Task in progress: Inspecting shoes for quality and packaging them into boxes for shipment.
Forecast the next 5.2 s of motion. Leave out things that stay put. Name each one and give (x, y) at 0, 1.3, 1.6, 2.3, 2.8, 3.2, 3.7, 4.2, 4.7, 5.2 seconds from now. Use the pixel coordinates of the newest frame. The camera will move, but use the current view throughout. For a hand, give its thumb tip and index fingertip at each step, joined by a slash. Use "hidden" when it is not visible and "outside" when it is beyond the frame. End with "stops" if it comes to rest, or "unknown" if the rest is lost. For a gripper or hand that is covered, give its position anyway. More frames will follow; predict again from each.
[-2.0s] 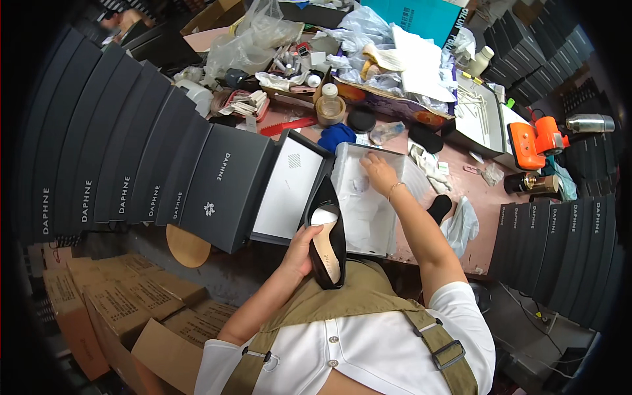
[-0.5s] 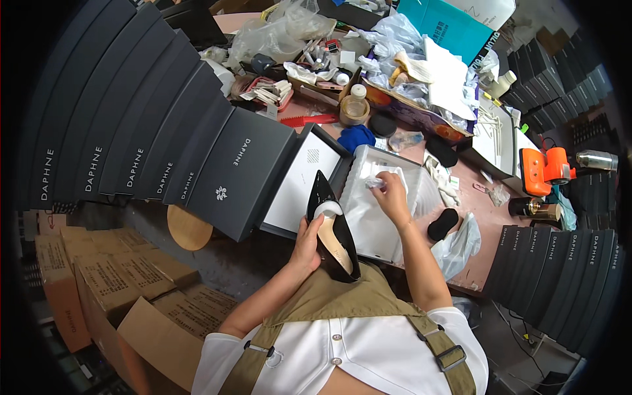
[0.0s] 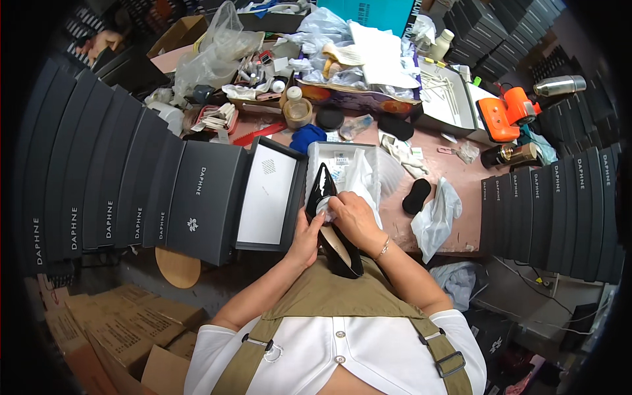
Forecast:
black patent high-heeled shoe: (333, 225) (347, 206) (295, 231) (319, 230) (336, 227) (310, 246) (316, 188) (334, 200) (347, 206) (347, 209)
left hand: (321, 213)/(317, 204) (323, 214)/(316, 177) (306, 212)/(334, 222) (324, 207)/(335, 209) (311, 203)/(324, 206) (296, 203)/(306, 206) (308, 203)/(326, 203) (324, 218)/(340, 220) (340, 242)/(338, 228) (335, 229)/(331, 228)
right hand: (334, 219)/(336, 207) (331, 250)/(331, 230) (339, 234)/(335, 218) (412, 194)/(422, 183) (327, 237)/(317, 223) (316, 239)/(309, 232) (414, 193)/(425, 184) (335, 239)/(336, 206) (376, 216)/(341, 209) (386, 227)/(346, 213)

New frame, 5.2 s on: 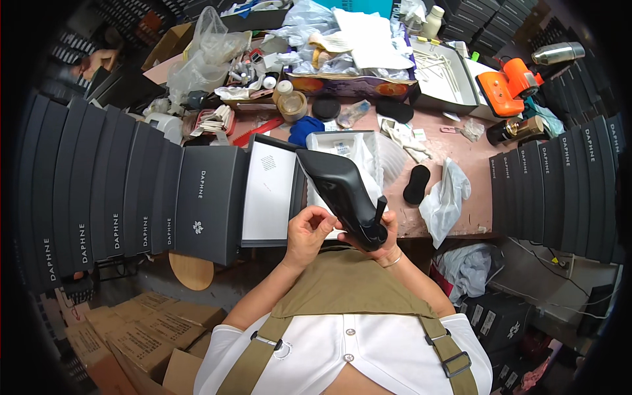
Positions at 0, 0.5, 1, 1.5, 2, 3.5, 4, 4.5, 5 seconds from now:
black patent high-heeled shoe: (346, 197) (347, 203) (336, 174) stops
black patent high-heeled shoe: hidden hidden hidden (348, 230) hidden (334, 191) (336, 191) (329, 217) (329, 222)
white shoe dust bag: (445, 199) (445, 199) (448, 193) (338, 194) (327, 182) (281, 167) stops
white curved toe insert: hidden hidden hidden hidden hidden (338, 181) (337, 169) (322, 200) (342, 188)
left hand: (334, 219)/(330, 219) (329, 196)/(333, 194) (361, 210)/(360, 195) (321, 187)/(339, 181) (275, 179)/(295, 169) (319, 178)/(328, 173) (316, 166)/(350, 176) (305, 198)/(330, 196) (304, 201)/(329, 199)
right hand: (388, 213)/(345, 202) (377, 215)/(349, 214) (448, 205)/(458, 192) (357, 171)/(357, 157) (334, 219)/(334, 190) (332, 207)/(337, 210) (394, 97)/(402, 71) (329, 209)/(333, 201) (324, 208)/(325, 205)

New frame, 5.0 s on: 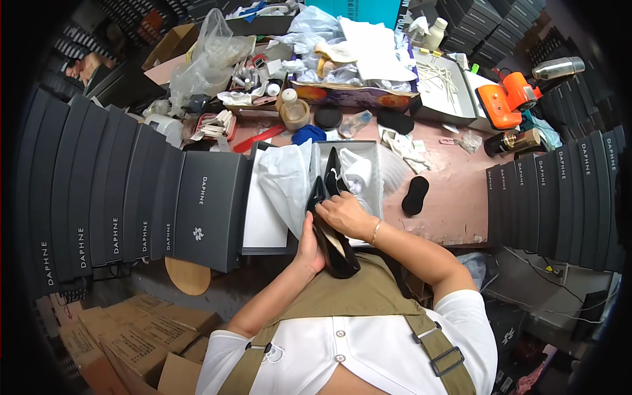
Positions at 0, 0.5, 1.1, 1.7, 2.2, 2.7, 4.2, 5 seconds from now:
black patent high-heeled shoe: (331, 232) (326, 225) (331, 244) (319, 210) (332, 232) (335, 252) (333, 248) (345, 251)
white curved toe insert: (344, 198) (362, 188) stops
left hand: (307, 211)/(331, 209) (300, 209)/(329, 209) (303, 183)/(311, 188) (296, 166)/(310, 177) (309, 176)/(319, 182) (320, 191)/(326, 194) (311, 185)/(321, 184) (325, 188)/(329, 190)
right hand: (326, 218)/(327, 215) (331, 225)/(329, 204) (299, 222)/(307, 221) (347, 203)/(335, 196) (312, 206)/(316, 205) (321, 220)/(325, 222) (314, 225)/(320, 222) (325, 225)/(331, 219)

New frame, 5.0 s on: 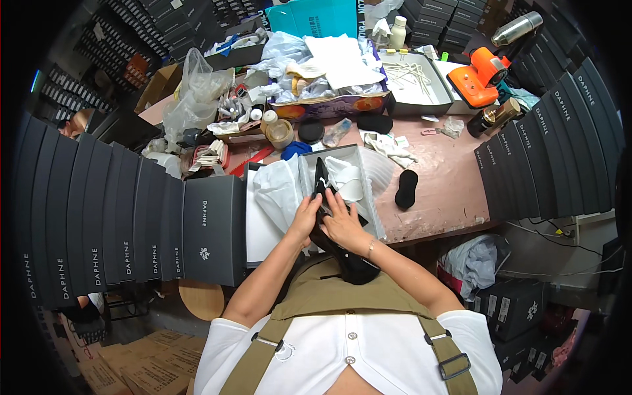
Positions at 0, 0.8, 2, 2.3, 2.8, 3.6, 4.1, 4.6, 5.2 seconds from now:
black patent high-heeled shoe: (344, 253) (339, 262) (334, 254) (321, 235) (330, 237) (313, 231) (331, 237) (320, 234) (329, 250)
white curved toe insert: (351, 190) (351, 190) (351, 190) (351, 190) (351, 190) (351, 193) (333, 203) (313, 216) (312, 219)
left hand: (315, 195)/(319, 197) (306, 200)/(313, 200) (297, 193)/(304, 191) (296, 187)/(305, 181) (317, 187)/(320, 180) (287, 211)/(320, 214) (299, 214)/(325, 210) (299, 218)/(325, 220) (306, 227)/(321, 220)
right hand: (320, 230)/(326, 225) (314, 235)/(321, 235) (308, 230)/(310, 229) (340, 258)/(324, 248) (352, 284)/(344, 261) (353, 185)/(352, 179) (315, 220)/(317, 216) (350, 182)/(349, 174) (309, 220)/(297, 201)

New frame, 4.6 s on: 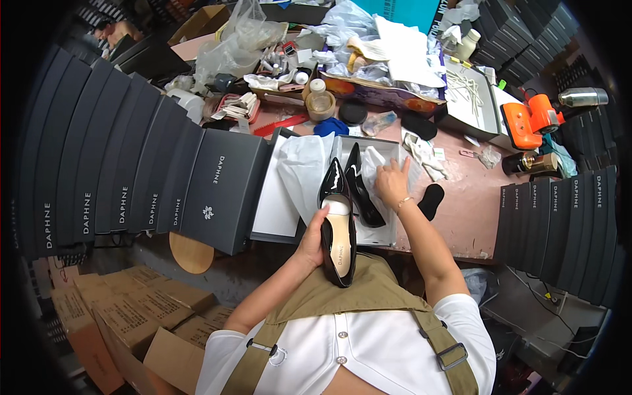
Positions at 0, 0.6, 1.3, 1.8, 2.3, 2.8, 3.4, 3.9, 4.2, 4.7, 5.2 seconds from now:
black patent high-heeled shoe: (338, 224) (342, 243) (334, 229) (340, 229) (354, 219) (301, 260) (318, 236) (320, 219) (319, 244) (289, 230) (363, 196)
black oblong polishing sponge: (431, 201) (431, 201) (431, 201) (431, 201) (431, 201) (431, 201) (430, 202) (370, 220) (367, 236) (361, 266) (430, 190)
white curved toe insert: (337, 204) (335, 207) (332, 210) (333, 205) (353, 196) hidden hidden hidden hidden hidden hidden
crumpled tissue wad: (379, 180) (379, 180) (370, 179) (331, 213) hidden hidden hidden hidden hidden hidden hidden
left hand: (321, 202)/(347, 210) (326, 212)/(341, 209) (324, 213)/(328, 208) (326, 206)/(331, 202) (337, 203)/(341, 190) (344, 218)/(363, 225) (326, 206)/(341, 208) (316, 211)/(330, 211) (312, 203)/(321, 203) (297, 194)/(312, 199) (358, 208)/(369, 211)
right hand: (380, 176)/(380, 167) (330, 205)/(323, 182) (371, 182)/(372, 176) (338, 226)/(336, 212) (355, 201)/(364, 165) (320, 245)/(303, 240) (430, 192)/(449, 180) (385, 230)/(377, 212) (336, 248)/(328, 244) (362, 249)/(346, 242) (374, 220)/(383, 183)

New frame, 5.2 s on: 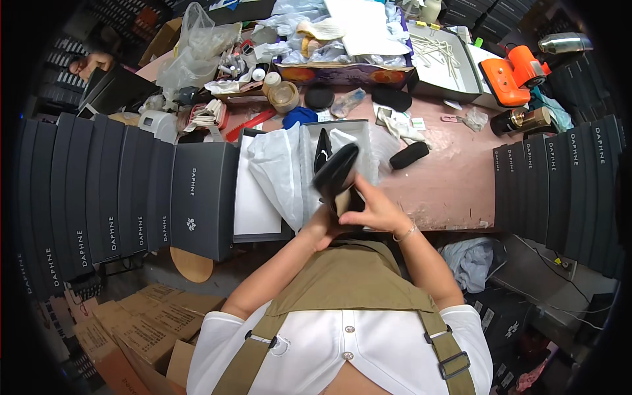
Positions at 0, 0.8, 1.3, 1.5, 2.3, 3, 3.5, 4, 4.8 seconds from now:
black patent high-heeled shoe: (323, 151) (355, 187) (347, 195) (345, 192) (348, 191) (330, 183) stops
black patent high-heeled shoe: (337, 183) (316, 191) (308, 198) (308, 196) (311, 195) (308, 201) (336, 243) (320, 254) (305, 284)
off-white wiping cloth: (398, 124) (398, 124) (398, 124) (398, 124) (398, 124) (398, 124) (385, 124) (423, 152) (337, 243)
white curved toe insert: hidden (315, 175) (307, 179) (306, 177) (311, 177) (321, 178) (346, 220) (333, 232) (333, 259)
left hand: (334, 196)/(347, 196) (301, 207)/(311, 190) (291, 210)/(307, 200) (291, 206)/(313, 200) (291, 205)/(311, 205) (331, 185)/(329, 136) (362, 228)/(362, 186) (346, 247)/(354, 197) (328, 262)/(357, 224)
right hand: (348, 207)/(354, 166) (378, 196)/(382, 173) (358, 203)/(361, 182) (359, 202)/(364, 182) (364, 196)/(365, 186) (362, 194)/(352, 187) (383, 127)/(382, 123) (421, 154)/(419, 150) (354, 256)/(339, 245)

